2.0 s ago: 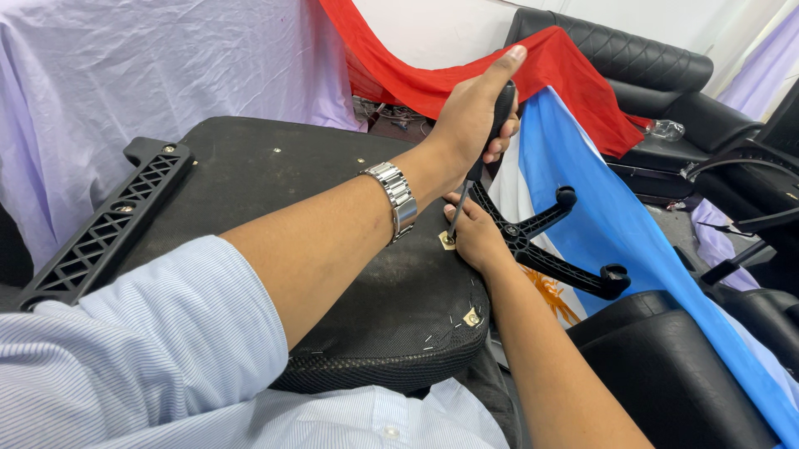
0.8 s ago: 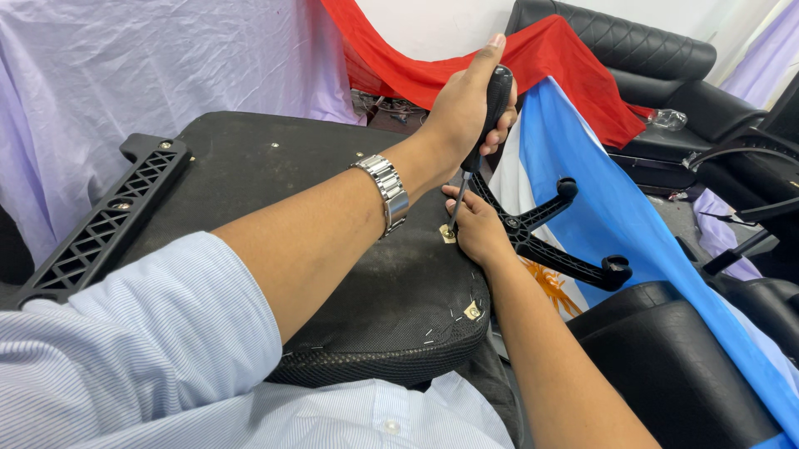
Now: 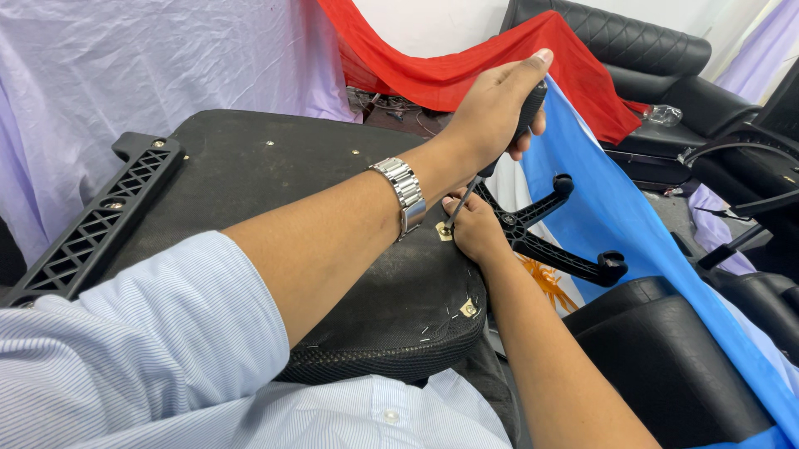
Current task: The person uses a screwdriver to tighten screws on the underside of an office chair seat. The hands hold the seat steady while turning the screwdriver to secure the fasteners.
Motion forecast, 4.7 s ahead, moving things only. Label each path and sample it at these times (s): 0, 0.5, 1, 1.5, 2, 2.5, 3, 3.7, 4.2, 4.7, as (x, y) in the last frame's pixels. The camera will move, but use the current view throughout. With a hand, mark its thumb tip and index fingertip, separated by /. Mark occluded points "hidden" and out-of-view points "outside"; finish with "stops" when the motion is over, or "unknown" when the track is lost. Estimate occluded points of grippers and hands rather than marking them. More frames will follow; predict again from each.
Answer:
black-handled screwdriver: (494, 156) (484, 152) (504, 142) (482, 150) (483, 151) (525, 148) (491, 152) (491, 153) (476, 151) (473, 152)
left hand: (546, 49)/(537, 102) (529, 42)/(520, 89) (552, 51)/(522, 101) (523, 42)/(524, 101) (526, 48)/(520, 91) (573, 76)/(536, 118) (526, 37)/(531, 103) (541, 41)/(544, 108) (507, 33)/(516, 94) (519, 41)/(507, 77)

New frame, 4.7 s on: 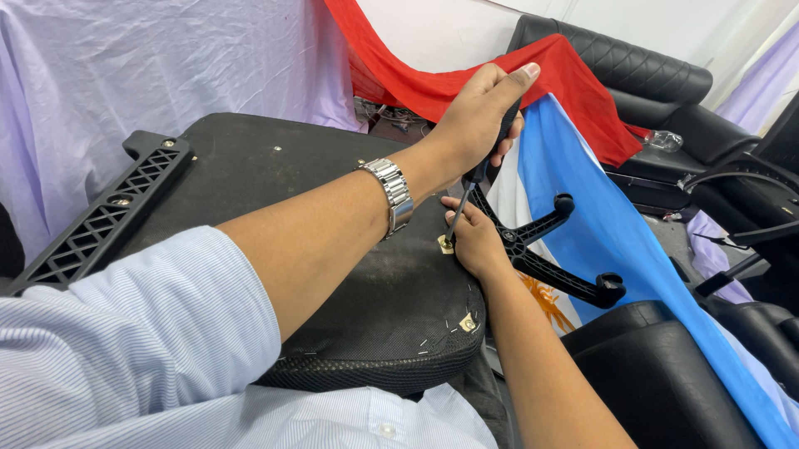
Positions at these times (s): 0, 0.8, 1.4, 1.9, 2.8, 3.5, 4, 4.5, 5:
black-handled screwdriver: (482, 167) (497, 169) (495, 172) (523, 162) (492, 169) (483, 165) (491, 167) stops
left hand: (531, 63)/(518, 97) (552, 70)/(547, 116) (553, 72)/(541, 112) (574, 84)/(548, 123) (544, 67)/(543, 119) (518, 59)/(523, 110) (533, 67)/(534, 115) (545, 68)/(531, 105) (548, 68)/(530, 112)

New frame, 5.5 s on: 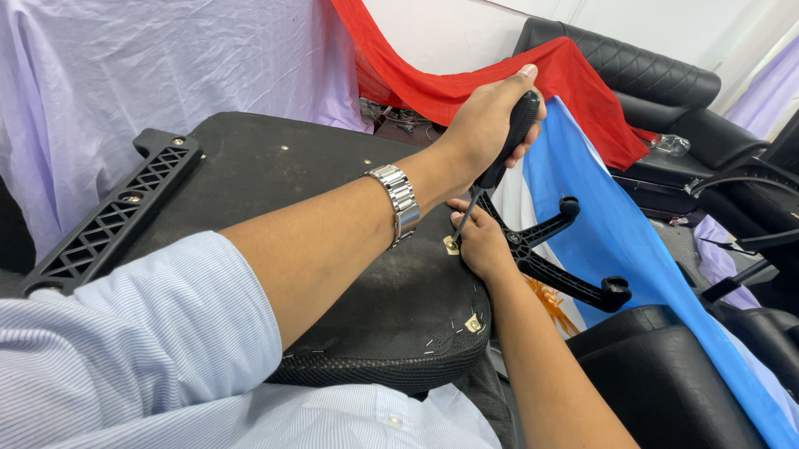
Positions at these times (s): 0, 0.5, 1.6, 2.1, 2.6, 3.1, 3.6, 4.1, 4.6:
left hand: (532, 63)/(536, 118) (523, 62)/(523, 105) (518, 59)/(511, 104) (511, 60)/(522, 119) (512, 66)/(518, 120) (529, 63)/(526, 119) (517, 61)/(516, 104) (517, 63)/(522, 94) (526, 63)/(528, 125)

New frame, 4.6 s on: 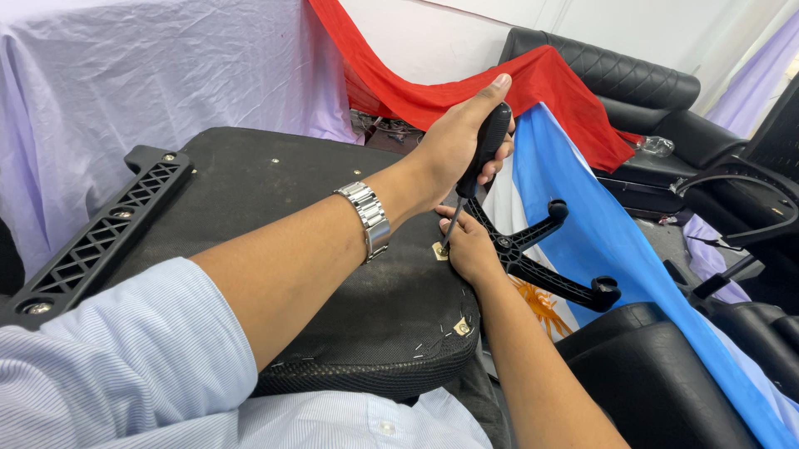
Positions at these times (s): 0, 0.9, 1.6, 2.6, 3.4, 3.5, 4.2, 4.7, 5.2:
left hand: (502, 75)/(507, 135) (519, 82)/(516, 128) (509, 81)/(512, 131) (497, 68)/(502, 133) (519, 79)/(504, 143) (511, 74)/(503, 138) (500, 73)/(505, 125) (507, 74)/(507, 131) (499, 70)/(503, 126)
right hand: (442, 222)/(436, 212) (441, 222)/(435, 214) (441, 222)/(435, 214) (440, 220)/(434, 212) (440, 220)/(432, 213) (440, 221)/(433, 212) (442, 222)/(434, 212) (462, 223)/(464, 225) (427, 234)/(447, 254)

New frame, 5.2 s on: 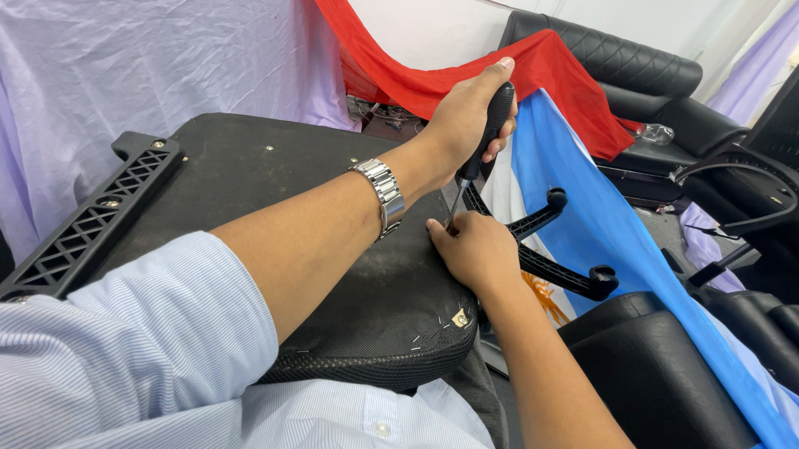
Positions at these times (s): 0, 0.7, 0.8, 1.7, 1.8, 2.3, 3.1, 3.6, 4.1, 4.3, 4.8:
left hand: (507, 56)/(510, 114) (509, 59)/(508, 116) (515, 60)/(514, 117) (535, 56)/(516, 111) (529, 56)/(519, 114) (541, 66)/(516, 113) (510, 54)/(517, 117) (519, 63)/(521, 122) (521, 56)/(523, 107) (511, 49)/(518, 108) (508, 52)/(517, 115)
right hand: (430, 225)/(450, 245) (429, 221)/(447, 242) (428, 222)/(448, 242) (426, 237)/(427, 213) (430, 238)/(425, 220) (433, 242)/(436, 238) (444, 243)/(441, 236) stops

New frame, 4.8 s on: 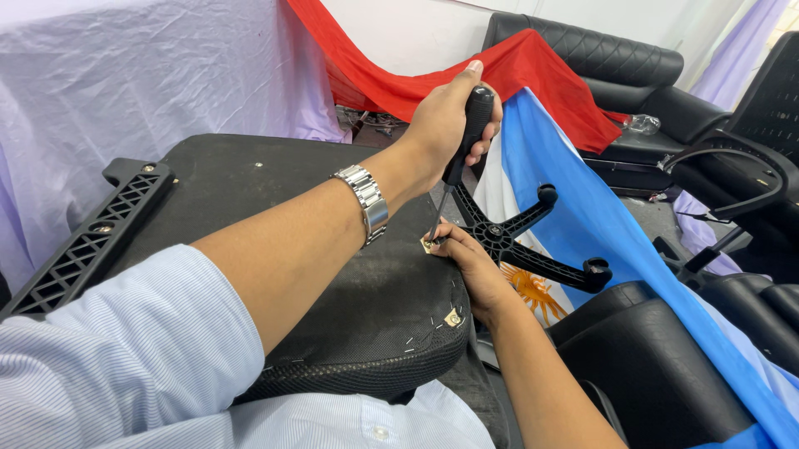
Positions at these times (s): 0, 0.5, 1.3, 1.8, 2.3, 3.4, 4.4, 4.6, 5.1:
black-handled screwdriver: (457, 166) (452, 164) (472, 170) (483, 178) (454, 166) (455, 165) (443, 161) (450, 161) (450, 161)
left hand: (480, 56)/(493, 117) (473, 61)/(481, 111) (518, 74)/(513, 124) (539, 90)/(537, 135) (493, 63)/(481, 108) (486, 64)/(488, 117) (465, 57)/(473, 100) (468, 59)/(481, 108) (473, 55)/(475, 105)

